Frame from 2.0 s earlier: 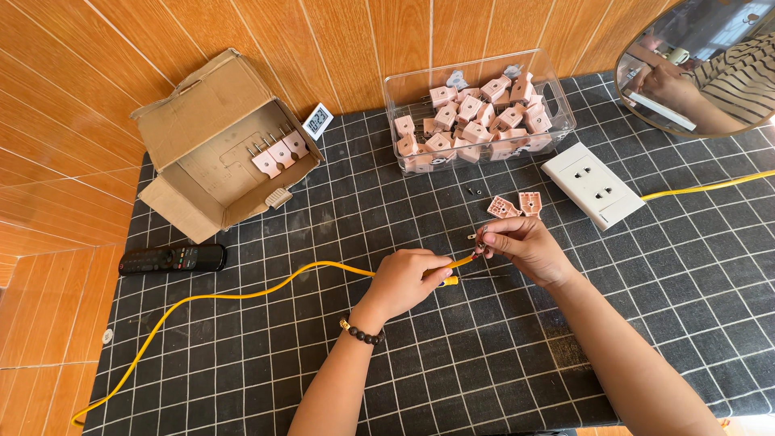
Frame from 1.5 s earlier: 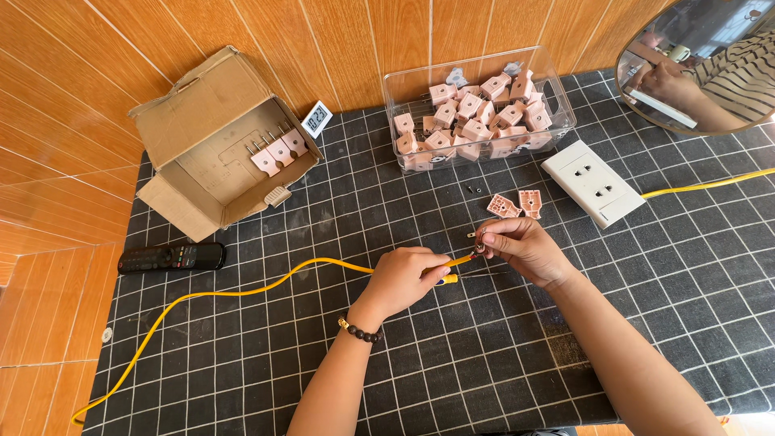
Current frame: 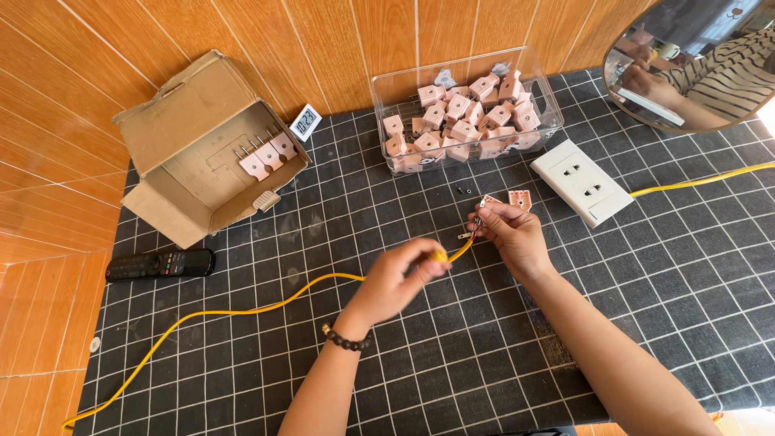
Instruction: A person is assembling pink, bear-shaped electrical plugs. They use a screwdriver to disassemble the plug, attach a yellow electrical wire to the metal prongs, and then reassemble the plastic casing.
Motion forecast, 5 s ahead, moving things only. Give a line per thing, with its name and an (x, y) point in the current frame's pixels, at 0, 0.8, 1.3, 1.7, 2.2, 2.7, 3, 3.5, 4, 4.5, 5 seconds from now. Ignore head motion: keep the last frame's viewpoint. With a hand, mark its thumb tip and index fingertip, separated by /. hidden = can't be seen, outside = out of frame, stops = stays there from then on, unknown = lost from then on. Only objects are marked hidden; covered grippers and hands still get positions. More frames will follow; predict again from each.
yellow electrical wire: (329, 275) (325, 280) (326, 280) (328, 280) (328, 279) (328, 280) (327, 285) (328, 285) (334, 285) (336, 290) (333, 279)
yellow screwdriver: (438, 256) (413, 239) (414, 237) (415, 241) (423, 235) (423, 237) (416, 246) (420, 245) (433, 274) (439, 285) (435, 279)
left hand: (439, 265)/(445, 252) (410, 240)/(413, 233) (409, 241)/(416, 231) (409, 238)/(412, 231) (411, 241)/(421, 234) (416, 243)/(424, 238) (409, 243)/(416, 239) (416, 249)/(424, 238) (437, 275)/(441, 267) (448, 290)/(448, 283) (435, 284)/(442, 272)

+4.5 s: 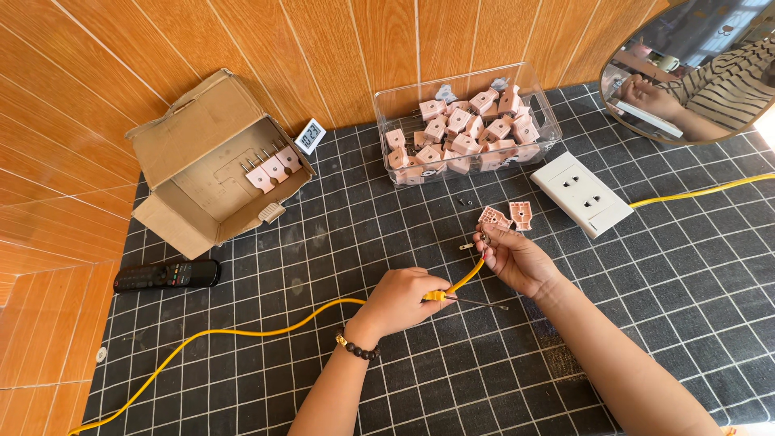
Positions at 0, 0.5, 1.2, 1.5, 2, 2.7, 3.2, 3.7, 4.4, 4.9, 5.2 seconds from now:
metal plug prong: (483, 235) (484, 230) (473, 215) (469, 209) (471, 211) (470, 212) (472, 215) stops
metal plug prong: (466, 246) (466, 246) (466, 246) (466, 246) (466, 246) (486, 220) (482, 226) (484, 227) (481, 230) stops
left hand: (450, 300)/(450, 294) (437, 294)/(443, 283) (434, 289)/(441, 278) (433, 286)/(439, 275) (434, 288)/(440, 277) (435, 289)/(440, 278) (436, 291)/(441, 280) (437, 294)/(442, 284) (435, 293)/(441, 282) (432, 290)/(438, 279) (432, 289)/(437, 277)
right hand: (484, 223)/(475, 224) (488, 222)/(480, 221) (485, 224)/(479, 216) (473, 256)/(471, 245) (475, 250)/(475, 245) (493, 221)/(485, 215) (499, 217)/(495, 213) (492, 220)/(491, 217) (485, 224)/(483, 222) stops

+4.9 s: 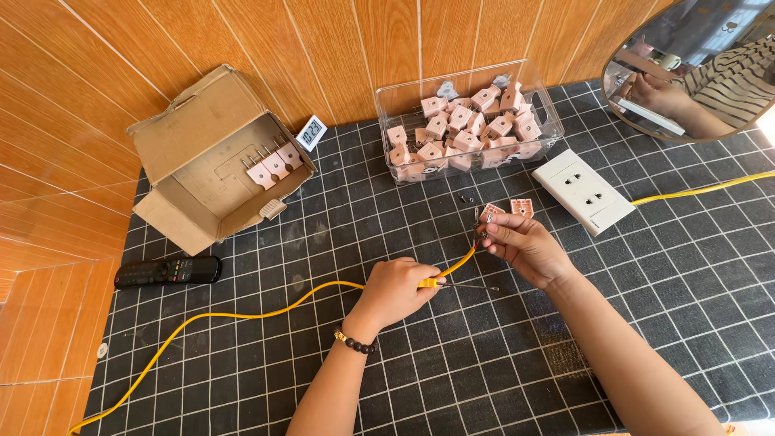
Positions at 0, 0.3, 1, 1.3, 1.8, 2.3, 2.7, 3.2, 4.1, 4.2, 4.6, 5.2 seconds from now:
yellow screwdriver: (434, 282) (434, 282) (430, 257) (425, 246) (411, 238) (417, 241) (415, 244) (414, 247) (419, 246) (419, 245) (419, 251) (420, 253)
left hand: (433, 287)/(439, 275) (433, 286)/(439, 274) (430, 268)/(429, 248) (426, 255)/(420, 243) (406, 239)/(406, 231) (411, 244)/(411, 237) (408, 244)/(411, 240) (407, 243)/(411, 247) (412, 247)/(417, 243) stops

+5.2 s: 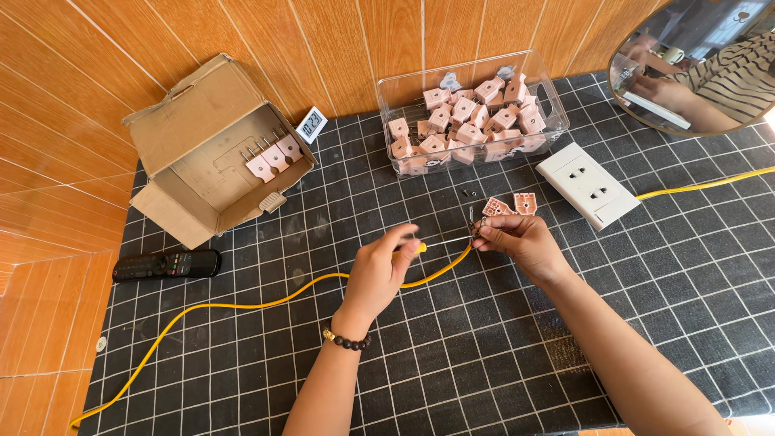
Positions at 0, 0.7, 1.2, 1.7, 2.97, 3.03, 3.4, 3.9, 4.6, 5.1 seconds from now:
yellow screwdriver: (421, 247) (427, 243) (425, 251) (426, 244) (389, 239) stops
metal plug prong: (471, 214) (475, 212) (476, 210) (477, 209) (459, 203) stops
metal plug prong: (478, 226) (481, 225) (482, 225) (483, 223) (464, 208) stops
left hand: (416, 244)/(419, 234) (417, 253)/(434, 242) (420, 253)/(430, 242) (423, 251)/(431, 236) (445, 269)/(449, 265) stops
right hand: (483, 230)/(480, 226) (489, 226)/(485, 222) (486, 229)/(483, 227) (486, 227)/(484, 223) (503, 216)/(503, 201) (511, 211)/(511, 195) (514, 218)/(521, 194) (517, 218)/(522, 192) (519, 207)/(537, 175) (515, 199)/(534, 174)

